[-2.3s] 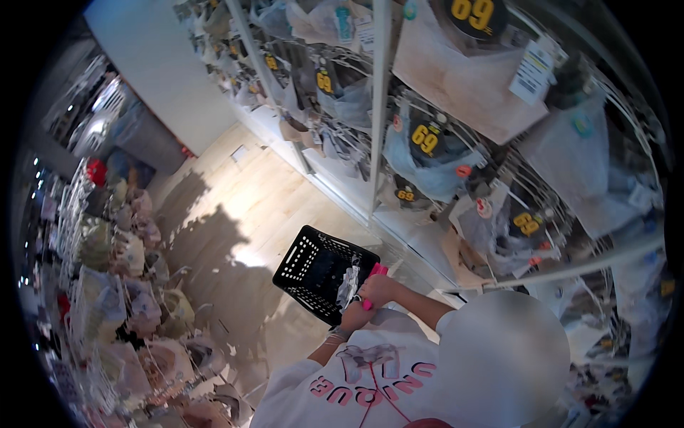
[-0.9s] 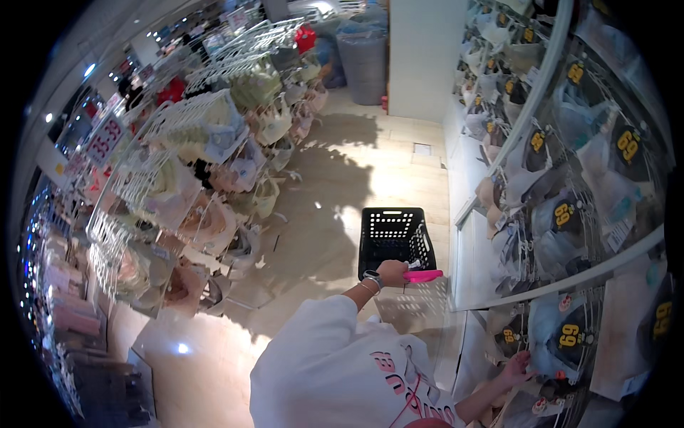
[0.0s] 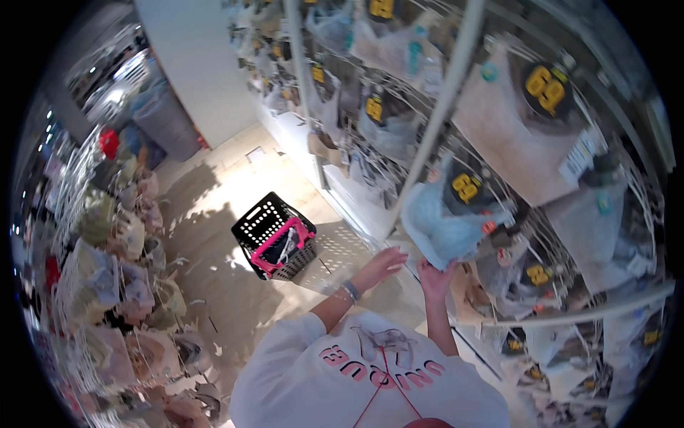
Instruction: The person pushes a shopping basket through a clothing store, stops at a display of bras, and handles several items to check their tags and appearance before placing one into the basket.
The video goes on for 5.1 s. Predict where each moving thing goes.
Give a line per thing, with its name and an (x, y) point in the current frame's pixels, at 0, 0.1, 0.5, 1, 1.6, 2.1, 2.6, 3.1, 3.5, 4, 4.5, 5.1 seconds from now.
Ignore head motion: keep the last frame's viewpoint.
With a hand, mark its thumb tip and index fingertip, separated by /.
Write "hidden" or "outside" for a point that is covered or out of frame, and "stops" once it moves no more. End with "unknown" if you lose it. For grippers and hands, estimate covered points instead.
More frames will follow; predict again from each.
black shopping basket with pink handle: (274, 238) (274, 238) (274, 238) (274, 238) (274, 238) (274, 238) (272, 236) (268, 238) (273, 256) (268, 249) (266, 236) (250, 235)
left hand: (396, 249)/(401, 247) (399, 237)/(414, 238) (418, 223)/(432, 222) (425, 225)/(433, 221) (416, 218)/(419, 210) (419, 222)/(422, 215) (319, 235)/(312, 226) (281, 252)/(276, 246) (297, 260)/(293, 255) (284, 265)/(279, 257) (274, 260)/(269, 256) (275, 246)/(271, 241)
right hand: (457, 258)/(446, 248) (460, 260)/(448, 249) (465, 262)/(456, 247) (460, 250)/(457, 238) (462, 246)/(455, 233) (464, 247)/(460, 237) (438, 283)/(433, 282) (339, 246)/(337, 241) (314, 254)/(316, 241) (286, 257)/(288, 253) (274, 257)/(275, 252) (279, 239)/(276, 234)

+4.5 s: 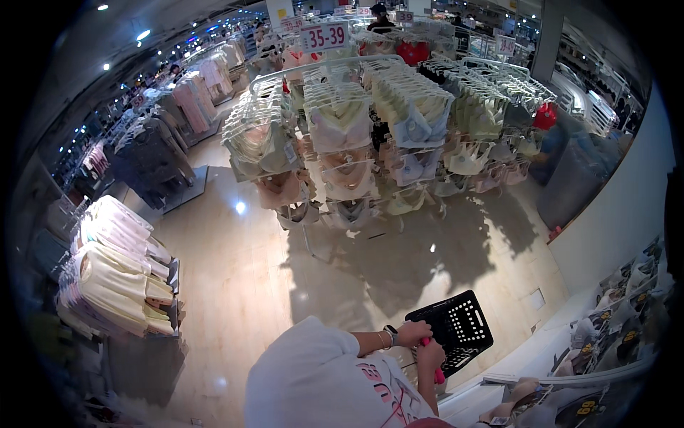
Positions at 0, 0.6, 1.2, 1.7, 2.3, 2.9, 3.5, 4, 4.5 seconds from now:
black shopping basket with pink handle: (449, 333) (454, 311) (438, 290) (415, 264) (422, 235) (445, 224) (435, 194) (412, 184) (412, 184)
left hand: (420, 342)/(426, 339) (435, 344)/(441, 341) (434, 346)/(439, 341) (423, 315)/(430, 311) (388, 229)/(389, 226) (338, 138)/(327, 148) (333, 146)/(327, 146) (337, 149)/(332, 148) (333, 146)/(332, 148)
right hand: (423, 343)/(428, 344) (441, 348)/(447, 346) (448, 345)/(452, 342) (436, 313)/(441, 314) (445, 255)/(447, 256) (447, 228)/(452, 233) (422, 197)/(436, 193) (358, 140)/(365, 144) (368, 143)/(369, 142)

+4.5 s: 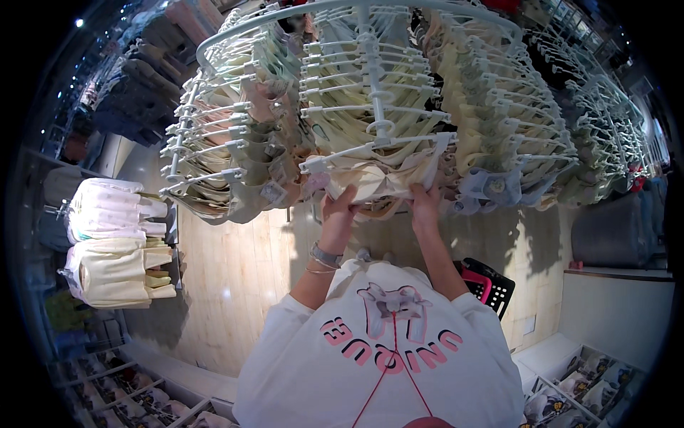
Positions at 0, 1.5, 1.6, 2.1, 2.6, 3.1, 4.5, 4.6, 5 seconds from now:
pale pink bra on white hanger: (379, 180) (380, 167) (381, 169) (378, 161) (377, 161) (366, 198) (376, 186) stops
left hand: (351, 187)/(350, 183) (356, 198)/(360, 190) (357, 196)/(361, 189) (363, 178)/(371, 173) (373, 186)/(380, 173) (374, 228)/(380, 217) outside outside (328, 229)/(326, 212)
right hand: (414, 183)/(417, 174) (391, 187)/(394, 190) (392, 186)/(394, 189) (390, 172)/(388, 171) (399, 181)/(394, 172) (406, 266)/(408, 261) (431, 270)/(432, 273) (443, 249)/(440, 251) (507, 202)/(494, 192)

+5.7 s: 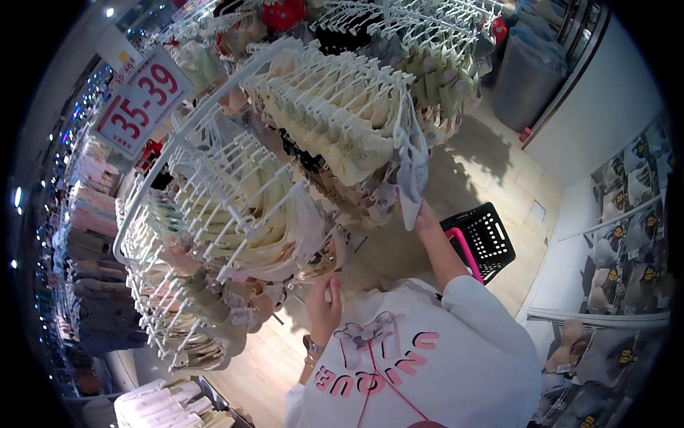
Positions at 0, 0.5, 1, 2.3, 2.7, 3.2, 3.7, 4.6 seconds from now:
lavender-blue bra with tags on white hanger: (410, 177) (423, 184) (417, 179) (380, 175) (372, 164) (410, 165) (455, 214) (399, 212)
left hand: (333, 281)/(334, 276) (382, 219)/(384, 219) (390, 185)/(399, 188) (373, 252)/(380, 253) (342, 261)/(349, 260) (336, 269)/(344, 269) (400, 242)/(400, 226) (358, 270)/(361, 263)
right hand: (411, 187)/(397, 184) (424, 192)/(407, 200) (429, 193)/(419, 192) (441, 169)/(437, 168) (382, 104)/(378, 112) (438, 123)/(434, 123) (506, 239)/(491, 233) (469, 213)/(441, 213)

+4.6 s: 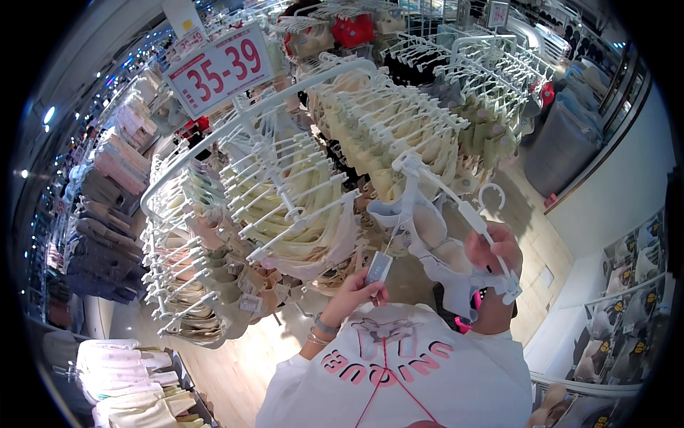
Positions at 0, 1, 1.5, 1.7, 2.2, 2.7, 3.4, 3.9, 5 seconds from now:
lavender-blue bra with tags on white hanger: (430, 241) (419, 253) (404, 262) (409, 264) (418, 260) (411, 264) (409, 265) (401, 263) (417, 251)
left hand: (380, 285)/(384, 280) (371, 279)/(378, 274) (340, 273)/(351, 271) (340, 270)/(354, 263) (344, 274)/(362, 260) (361, 282)/(369, 260) (347, 278)/(359, 261) (341, 278)/(354, 263) (363, 278)/(357, 258)
right hand: (496, 249)/(472, 245) (489, 273)/(463, 270) (479, 270)/(454, 274) (480, 274)/(452, 272) (473, 270)/(450, 267) (464, 274)/(444, 271) (449, 264)/(432, 263) (439, 261)/(422, 261) (464, 255)/(446, 251)

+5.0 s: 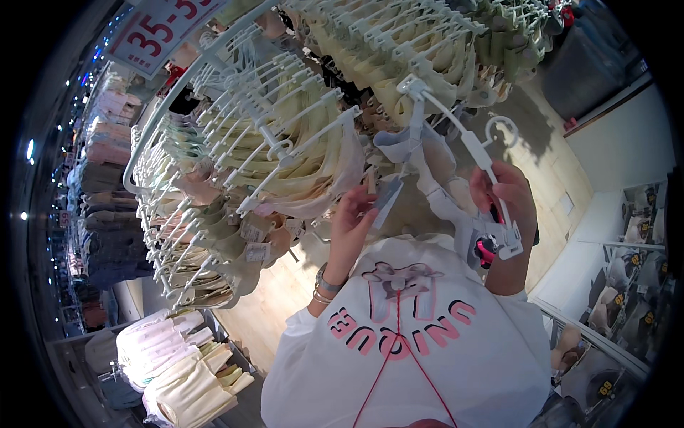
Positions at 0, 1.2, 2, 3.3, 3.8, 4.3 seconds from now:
lavender-blue bra with tags on white hanger: (438, 180) (471, 196) (451, 188) (434, 111) (431, 106) (437, 114)
left hand: (375, 212)/(366, 188) (438, 216)/(443, 208) (400, 203)/(410, 205) (356, 225)/(363, 223) (352, 231)/(360, 227) (359, 230)/(368, 228)
right hand: (498, 191)/(475, 182) (551, 132)/(550, 153) (376, 148)/(388, 146) (438, 48)/(448, 54) (434, 42)/(450, 52) (498, 87)/(498, 93)

